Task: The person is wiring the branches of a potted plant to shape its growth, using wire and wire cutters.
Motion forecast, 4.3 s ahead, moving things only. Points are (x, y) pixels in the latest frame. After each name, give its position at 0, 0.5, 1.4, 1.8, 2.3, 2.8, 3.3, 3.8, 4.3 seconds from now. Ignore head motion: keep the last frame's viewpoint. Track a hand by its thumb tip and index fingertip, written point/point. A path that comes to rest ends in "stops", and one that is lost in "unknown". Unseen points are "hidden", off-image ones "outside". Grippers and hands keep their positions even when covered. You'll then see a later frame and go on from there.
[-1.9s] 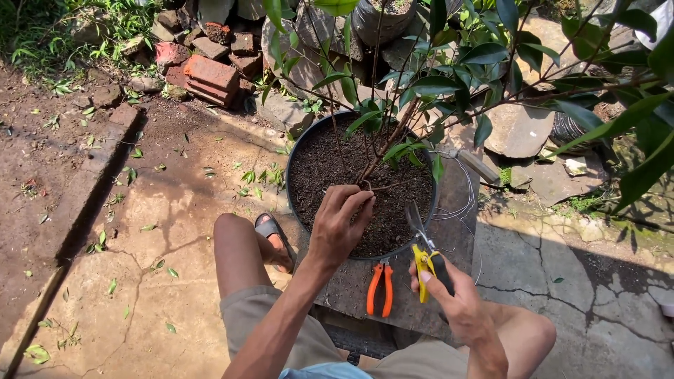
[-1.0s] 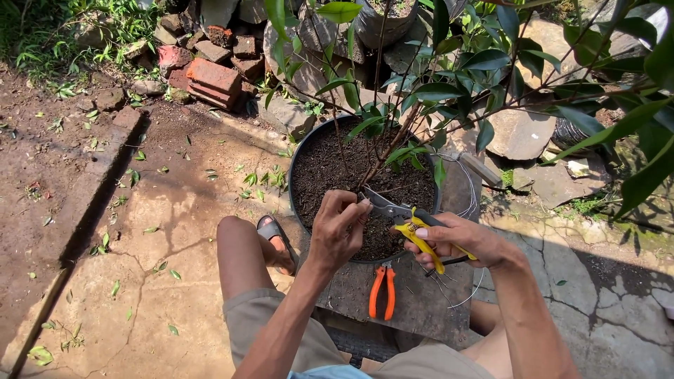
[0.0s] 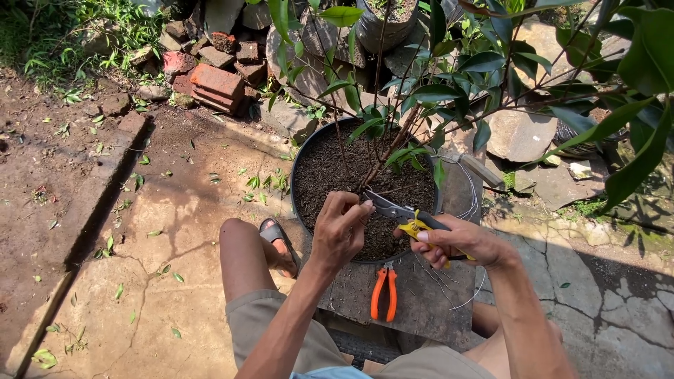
yellow-handled pruning shears: (413, 221) (423, 235) (409, 268) (409, 269) (408, 266) (407, 270) (406, 270) (405, 269) (412, 266)
left hand: (368, 208)/(369, 211) (344, 194)/(346, 195) (252, 154)/(248, 142) (241, 198)/(229, 183) (272, 266)/(265, 251) (324, 203)/(325, 189) (364, 199)/(358, 174) (347, 190)/(358, 176) (360, 195)/(362, 169)
right hand: (416, 232)/(411, 240) (425, 247)/(405, 241) (414, 286)/(384, 271) (414, 288)/(384, 271) (413, 290)/(383, 271) (410, 291)/(384, 277) (407, 285)/(385, 275) (407, 284)/(383, 272) (414, 280)/(388, 269)

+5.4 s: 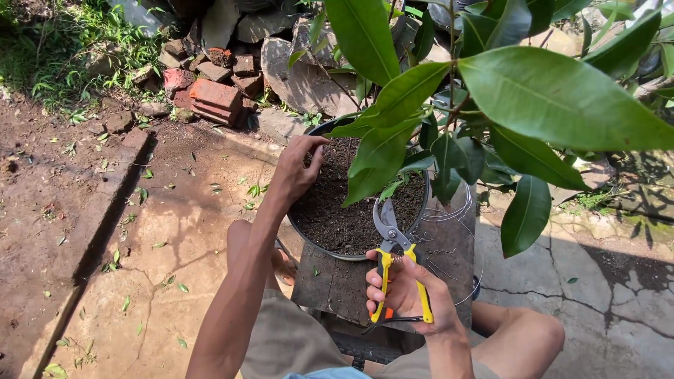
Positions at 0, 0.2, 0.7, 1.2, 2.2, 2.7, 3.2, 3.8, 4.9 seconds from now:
right hand: (405, 260)/(366, 257) (406, 257)/(368, 255) (406, 254)/(373, 260) (404, 255)/(373, 261) (404, 256)/(385, 270) (406, 258)/(380, 271) (412, 257)/(362, 266) (411, 249)/(367, 264) (411, 260)/(376, 271)

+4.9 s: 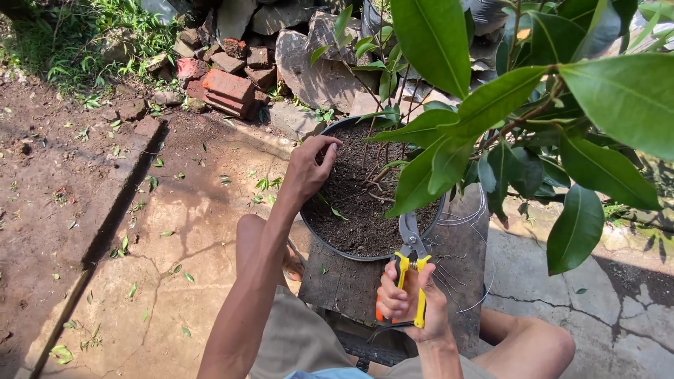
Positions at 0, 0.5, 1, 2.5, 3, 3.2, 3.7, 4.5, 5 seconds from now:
right hand: (427, 267)/(390, 276) (422, 260)/(373, 261) (420, 261)/(372, 265) (420, 256)/(378, 264) (414, 257)/(387, 273) (421, 258)/(397, 273) (422, 265)/(390, 279) (421, 259)/(375, 268) (421, 256)/(377, 269)

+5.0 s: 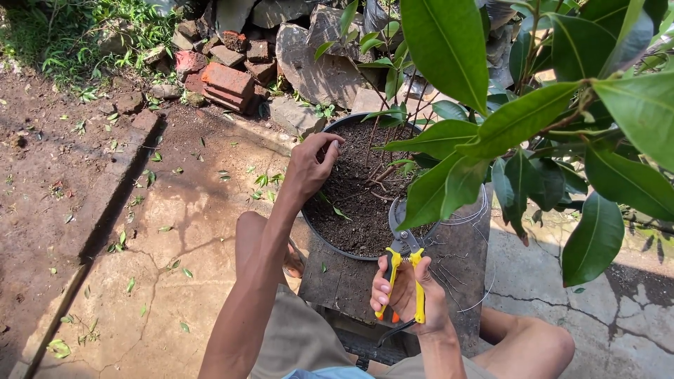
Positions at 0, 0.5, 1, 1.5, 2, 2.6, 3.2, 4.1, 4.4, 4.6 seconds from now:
yellow-handled pruning shears: (405, 251) (405, 251) (416, 248) (406, 256) (403, 251) (403, 251) (416, 260) (401, 251) stops
right hand: (426, 257)/(381, 269) (423, 258)/(386, 272) (426, 263)/(401, 278) (428, 267)/(374, 267) (424, 258)/(378, 271) (421, 259)/(384, 276) (437, 266)/(390, 274) (425, 258)/(371, 270) (423, 256)/(373, 272) (424, 256)/(377, 274)

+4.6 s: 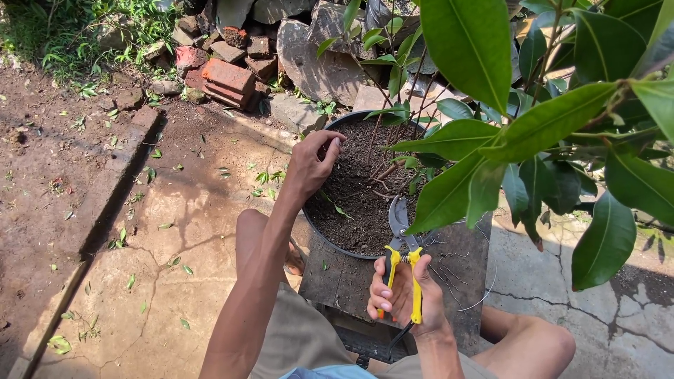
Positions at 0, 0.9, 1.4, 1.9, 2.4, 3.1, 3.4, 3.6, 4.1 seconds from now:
right hand: (426, 256)/(378, 273) (423, 262)/(397, 280) (435, 265)/(375, 270) (428, 260)/(369, 272) (427, 257)/(372, 272) (426, 262)/(393, 282) (423, 266)/(395, 283) (433, 266)/(401, 284) (430, 265)/(377, 279)

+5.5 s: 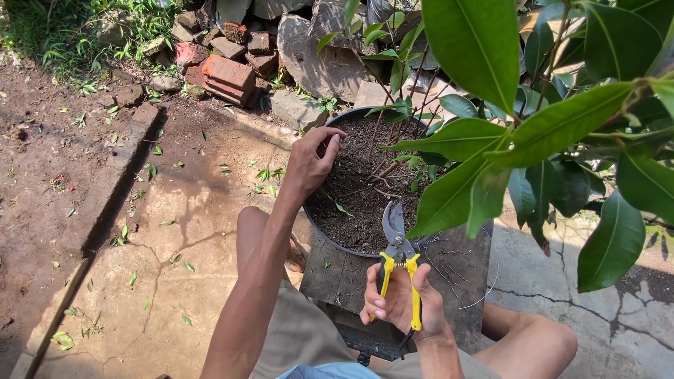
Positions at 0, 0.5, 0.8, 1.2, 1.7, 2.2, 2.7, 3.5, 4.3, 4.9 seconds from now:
yellow-handled pruning shears: (400, 257) (389, 243) (392, 235) (393, 234) (397, 237) (381, 246) (389, 236) (392, 231) (388, 234) (387, 233)
right hand: (427, 267)/(371, 280) (412, 246)/(361, 262) (411, 238)/(365, 256) (413, 238)/(369, 258) (412, 243)/(390, 268) (390, 263)/(349, 250) (406, 237)/(363, 250) (406, 234)/(374, 254) (404, 239)/(361, 251) (404, 236)/(360, 249)

